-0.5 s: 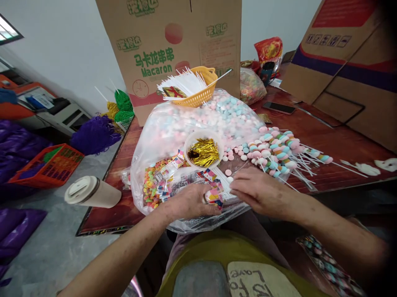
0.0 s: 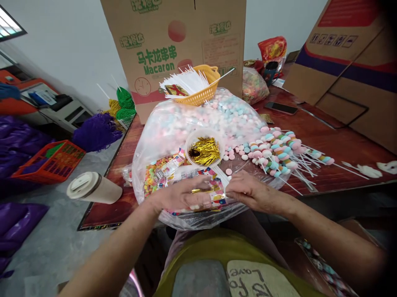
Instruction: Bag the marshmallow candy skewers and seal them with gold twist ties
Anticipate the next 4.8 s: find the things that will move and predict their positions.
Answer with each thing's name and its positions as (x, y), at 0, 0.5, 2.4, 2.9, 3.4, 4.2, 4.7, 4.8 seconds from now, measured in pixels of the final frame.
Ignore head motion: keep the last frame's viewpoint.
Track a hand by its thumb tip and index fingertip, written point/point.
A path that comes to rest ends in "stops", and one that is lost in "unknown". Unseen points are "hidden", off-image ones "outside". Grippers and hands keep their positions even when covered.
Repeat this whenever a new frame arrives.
pastel marshmallow skewer: (203, 200) (210, 206) (185, 193) (183, 194) (190, 200) (205, 213) (206, 218) (203, 214)
clear printed candy bag: (208, 200) (214, 204) (184, 196) (183, 197) (190, 203) (205, 215) (205, 222) (203, 217)
gold twist tie: hidden hidden hidden (203, 151) (197, 168) (205, 191) (207, 202) (204, 194)
left hand: (217, 205)/(220, 189) (215, 194)/(213, 208) (188, 175)/(188, 179) (186, 176)/(187, 180) unknown
right hand: (227, 194)/(231, 201) (223, 187)/(220, 188) (208, 153)/(206, 155) (206, 153)/(210, 158) (201, 167)/(193, 154) (208, 184)/(198, 164) (206, 204)/(212, 210) (204, 194)/(214, 202)

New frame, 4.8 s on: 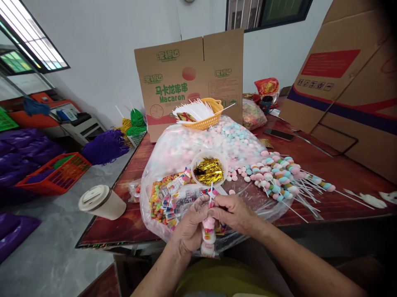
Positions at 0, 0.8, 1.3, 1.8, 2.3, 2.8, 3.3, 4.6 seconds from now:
pastel marshmallow skewer: (208, 232) (216, 181) (236, 207) hidden hidden hidden hidden hidden
clear printed candy bag: (208, 235) (216, 182) (236, 208) hidden hidden hidden hidden hidden
gold twist tie: (210, 211) (214, 200) hidden hidden hidden hidden hidden hidden
clear printed candy bag: hidden hidden hidden (172, 184) (201, 192) (226, 206) (223, 203) (216, 200)
left hand: (212, 212)/(209, 201) (174, 202)/(198, 213) (244, 241)/(237, 245) (177, 181)/(172, 180) (189, 193)/(190, 198) (227, 213)/(223, 219) (229, 203)/(224, 212) (211, 203)/(215, 209)
right hand: (209, 212)/(219, 221) (215, 208)/(215, 219) (229, 220)/(230, 218) (357, 268)/(362, 258) (208, 199)/(203, 191) (235, 207)/(238, 209) (312, 188)/(304, 194) (303, 198)/(293, 197)

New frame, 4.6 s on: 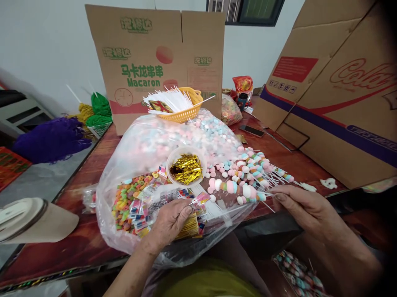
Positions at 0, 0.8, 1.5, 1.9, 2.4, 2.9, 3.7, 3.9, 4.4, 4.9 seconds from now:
clear printed candy bag: (194, 204) (198, 215) (194, 206) (201, 218) (201, 207) (204, 212) (207, 222) (205, 223) (212, 239) (181, 256)
pastel marshmallow skewer: (234, 189) (245, 194) (234, 208) (231, 215) (235, 200) (240, 194) (232, 218) (227, 220) (228, 231) (199, 242)
left hand: (188, 209)/(193, 214) (190, 215)/(199, 216) (189, 206)/(182, 225) (200, 216)/(200, 222) (199, 210)/(195, 223) (200, 215)/(193, 230) (214, 237)/(209, 223) (217, 239)/(208, 228) (231, 271)/(222, 256) (217, 235)/(213, 209)
right hand: (278, 197)/(268, 196) (294, 203)/(283, 198) (292, 222)/(278, 216) (268, 206)/(265, 214) (277, 203)/(269, 206) (289, 207)/(280, 204) (272, 211)/(274, 223) (267, 211)/(275, 224) (253, 211)/(255, 218) (223, 223)/(230, 233)

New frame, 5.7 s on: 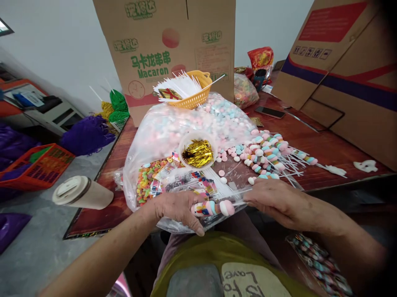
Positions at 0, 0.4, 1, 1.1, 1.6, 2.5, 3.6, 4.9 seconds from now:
clear printed candy bag: (198, 210) (205, 197) (216, 201) (213, 196) (206, 219) (187, 235) (175, 199) (183, 194)
pastel marshmallow skewer: (213, 209) (216, 193) (213, 195) (213, 196) (206, 220) (188, 233) (176, 197) (183, 193)
gold twist tie: hidden hidden hidden hidden hidden hidden (197, 161) (189, 178)
left hand: (207, 234)/(203, 219) (205, 199)/(202, 191) (230, 219)/(229, 202) (221, 212)/(223, 193) (216, 202)/(217, 216) unknown
right hand: (256, 206)/(246, 210) (250, 188)/(255, 199) (225, 201)/(221, 204) (231, 194)/(220, 188) (225, 176)/(220, 160) (204, 217)/(194, 212) (200, 162)/(201, 167) (192, 182)/(187, 174)

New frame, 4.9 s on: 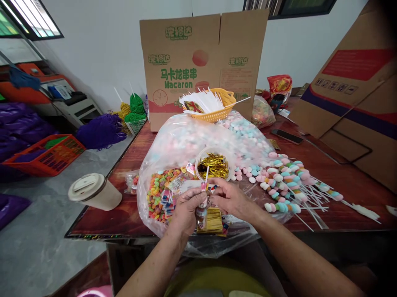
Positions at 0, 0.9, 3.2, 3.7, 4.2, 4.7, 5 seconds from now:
clear printed candy bag: (202, 212) (213, 223) hidden (312, 236) hidden hidden hidden
pastel marshmallow skewer: (202, 210) (213, 222) hidden (313, 234) hidden hidden hidden
gold twist tie: (208, 195) (216, 206) hidden hidden hidden hidden hidden
clear printed candy bag: hidden hidden hidden hidden (209, 204) (224, 212) (232, 226)
left hand: (208, 194)/(205, 194) (217, 209)/(216, 212) unknown
right hand: (212, 200)/(206, 190) (221, 208)/(222, 190) unknown

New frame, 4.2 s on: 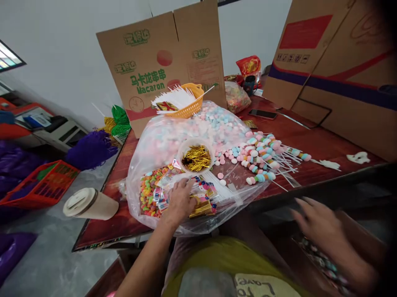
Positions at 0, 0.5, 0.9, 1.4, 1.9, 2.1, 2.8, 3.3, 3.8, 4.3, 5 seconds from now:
clear printed candy bag: (195, 191) (204, 194) (213, 203) (215, 199) (204, 201) (204, 201) (201, 195) (203, 199) (205, 203) (207, 207) (204, 209)
pastel marshmallow skewer: (261, 177) (261, 177) (261, 177) (261, 177) (270, 177) (233, 163) (227, 182) (235, 188) (230, 201) (221, 203) (218, 195)
left hand: (191, 197)/(194, 183) (197, 197)/(201, 188) (209, 208)/(209, 212) (219, 201)/(214, 209) (203, 201)/(205, 199) (205, 200)/(203, 207) (193, 199)/(200, 204) (195, 201)/(198, 210) unknown
right hand: (291, 211)/(292, 209) (204, 189)/(206, 195) (216, 197)/(220, 203) (247, 185)/(250, 196) (280, 175)/(278, 177) (242, 176)/(239, 181) (252, 187)/(242, 186) (265, 190)/(251, 187) (263, 197)/(247, 197) (241, 200)/(238, 205) (243, 191)/(238, 195)

